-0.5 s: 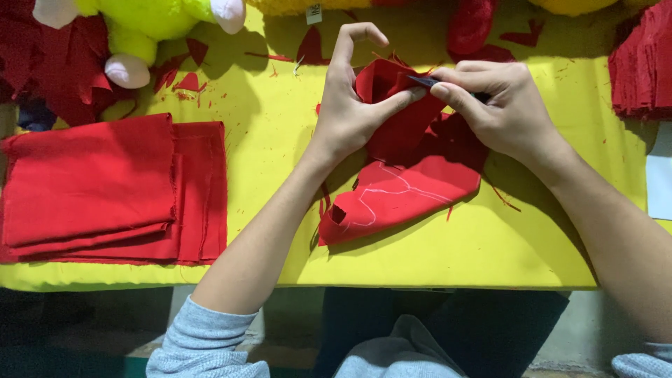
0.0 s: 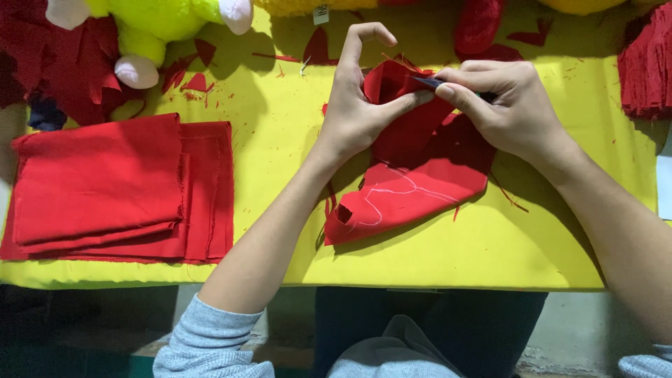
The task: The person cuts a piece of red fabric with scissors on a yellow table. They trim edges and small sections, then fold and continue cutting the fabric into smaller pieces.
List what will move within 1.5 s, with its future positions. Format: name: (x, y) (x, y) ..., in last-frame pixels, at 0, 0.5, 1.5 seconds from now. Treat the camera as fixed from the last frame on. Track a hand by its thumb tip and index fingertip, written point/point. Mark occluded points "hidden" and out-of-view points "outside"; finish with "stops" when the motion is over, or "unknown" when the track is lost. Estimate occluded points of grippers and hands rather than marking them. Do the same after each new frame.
small dark scissors (thread snips): (454, 89) (467, 66) (488, 52)
left hand: (430, 92)/(393, 47) (413, 78)/(393, 37) (423, 75)/(397, 15)
right hand: (440, 87)/(431, 77) (459, 68)/(453, 54) (458, 50)/(472, 87)

